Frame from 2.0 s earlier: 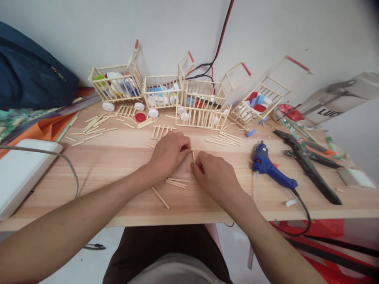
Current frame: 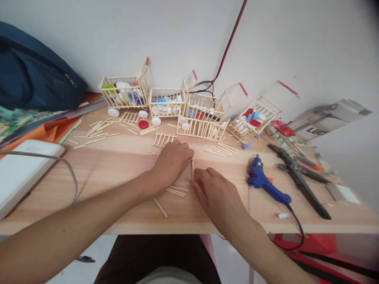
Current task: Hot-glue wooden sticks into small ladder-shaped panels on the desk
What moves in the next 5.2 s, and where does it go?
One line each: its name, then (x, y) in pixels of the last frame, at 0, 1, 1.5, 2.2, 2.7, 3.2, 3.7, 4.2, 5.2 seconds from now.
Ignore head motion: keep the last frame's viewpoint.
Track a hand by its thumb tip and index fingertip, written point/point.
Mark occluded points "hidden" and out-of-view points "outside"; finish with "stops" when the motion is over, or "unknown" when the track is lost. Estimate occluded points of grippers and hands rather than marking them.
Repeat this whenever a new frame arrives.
left hand: (192, 159)/(187, 165) (192, 160)/(188, 164) (192, 160)/(188, 164) (192, 161)/(189, 163) (192, 164)/(189, 166) (192, 163)/(189, 167) (191, 159)/(190, 162) (189, 162)/(188, 166) (182, 159)/(183, 156)
right hand: (196, 181)/(196, 182) (197, 183)/(193, 173) (196, 183)/(195, 178) (196, 183)/(193, 177) (195, 182)/(193, 177) (195, 181)/(193, 177) (202, 179)/(198, 174) (205, 171)/(198, 159) (195, 182)/(193, 149)

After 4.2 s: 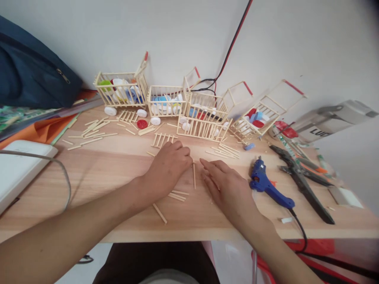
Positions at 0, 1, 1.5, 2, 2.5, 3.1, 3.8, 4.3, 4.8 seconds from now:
blue hot glue gun: (265, 182) (265, 182) (265, 182) (265, 182) (265, 182) (265, 182) (265, 182) (263, 180) (286, 179)
left hand: (190, 164)/(188, 168) (182, 161)/(183, 158) (179, 162)/(175, 160) (182, 167)/(174, 173) (178, 168)/(177, 176) (178, 174)/(177, 179) (172, 174)/(176, 179) (171, 176)/(169, 181) (170, 178)/(168, 183)
right hand: (206, 174)/(200, 162) (196, 185)/(194, 151) (200, 185)/(198, 154) (202, 171)/(197, 157) (197, 160)/(195, 159) (194, 160)/(193, 161) (278, 198)/(283, 194) (267, 190)/(280, 190) (273, 187)/(251, 183)

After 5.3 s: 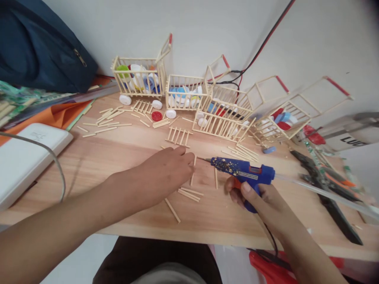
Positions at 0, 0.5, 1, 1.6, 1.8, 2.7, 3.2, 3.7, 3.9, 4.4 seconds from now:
blue hot glue gun: (243, 173) (231, 166) (230, 166) (230, 166) (230, 166) (231, 169) (231, 168) (231, 169) (231, 168) (269, 173)
right hand: (239, 184)/(230, 191) (230, 177)/(228, 189) (229, 177)/(229, 190) (228, 177)/(231, 191) (229, 177)/(232, 192) (229, 178)/(234, 193) (227, 178)/(234, 193) (228, 178)/(235, 194) (228, 179)/(234, 194) (254, 185)/(256, 181)

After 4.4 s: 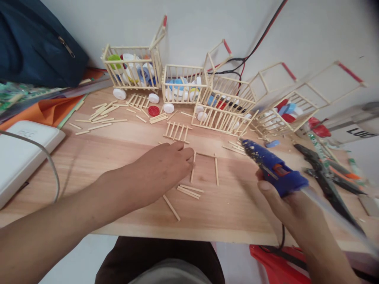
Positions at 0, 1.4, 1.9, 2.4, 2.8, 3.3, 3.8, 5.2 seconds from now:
blue hot glue gun: (274, 168) (301, 181) stops
glued wooden stick frame: (215, 163) (205, 154) (205, 154) (204, 154) (206, 155) (205, 155) (205, 155) (217, 163)
left hand: (182, 171)/(184, 177) (183, 168)/(185, 170) (182, 168)/(185, 172) (184, 168)/(181, 172) (187, 174)/(190, 173) (191, 183)/(192, 172) (193, 185)/(193, 171) (193, 186)/(193, 176)
right hand: (257, 181)/(259, 176) (210, 154)/(210, 157) (210, 154)/(209, 157) (211, 154)/(210, 157) (211, 156)/(211, 158) (209, 156)/(210, 158) (208, 156)/(210, 159) (218, 186)/(225, 191)

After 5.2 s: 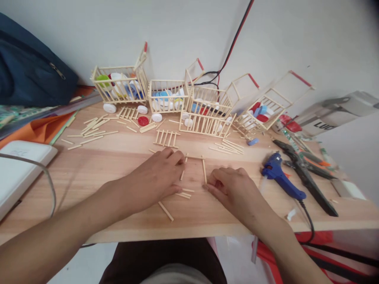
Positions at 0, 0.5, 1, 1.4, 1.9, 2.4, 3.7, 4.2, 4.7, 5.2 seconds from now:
glued wooden stick frame: (203, 164) (195, 157) (192, 157) (192, 158) (204, 164) (203, 164) (193, 158) (189, 160) (191, 159) (196, 162)
left hand: (183, 187)/(183, 178) (183, 190)/(185, 174) (186, 194)/(184, 173) (184, 173)/(184, 173) (185, 172)/(189, 176) (186, 172)/(189, 175) (184, 166)/(187, 162) (183, 166)/(184, 162) (184, 167)/(185, 165) (177, 159)/(192, 155)
right hand: (207, 185)/(214, 189) (205, 166)/(199, 156) (202, 171)/(194, 159) (205, 168)/(196, 158) (208, 184)/(207, 173) (206, 182)/(208, 175) (196, 177)/(197, 159) (195, 173)/(193, 159) (194, 174)/(195, 162) (210, 164)/(201, 154)

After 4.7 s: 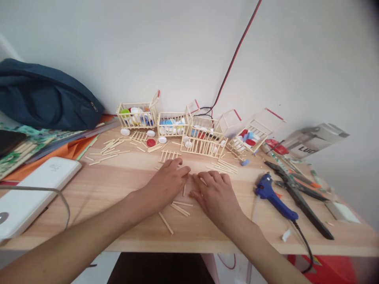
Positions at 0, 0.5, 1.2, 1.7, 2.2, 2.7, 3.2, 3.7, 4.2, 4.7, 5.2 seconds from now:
blue hot glue gun: (271, 193) (271, 193) (271, 193) (271, 193) (271, 193) (270, 192) (263, 189) (322, 201) (258, 197) (236, 193) (229, 192)
glued wooden stick frame: (191, 176) (195, 178) (190, 174) (196, 178) (192, 176) (200, 184) stops
short wooden stick: (183, 204) (183, 204) (183, 204) (183, 204) (183, 204) (189, 205) (193, 193) (197, 180) (190, 176) (188, 179) (186, 179)
left hand: (185, 183)/(186, 181) (179, 175)/(192, 172) (183, 179)/(185, 177) (183, 175)/(189, 173) (185, 180)/(188, 178) (183, 204)/(183, 208) (185, 196)/(186, 201) (198, 184)/(197, 183) (198, 176)/(192, 177) (195, 175)/(194, 180) (192, 174)/(195, 178)
right hand: (194, 190)/(195, 179) (207, 180)/(200, 171) (199, 184)/(192, 176) (208, 180)/(201, 169) (204, 185)/(195, 175) (268, 199)/(265, 190) (272, 201)/(273, 195) (301, 203)/(299, 194) (252, 206)/(239, 202) (230, 203)/(220, 207) (222, 200)/(215, 213)

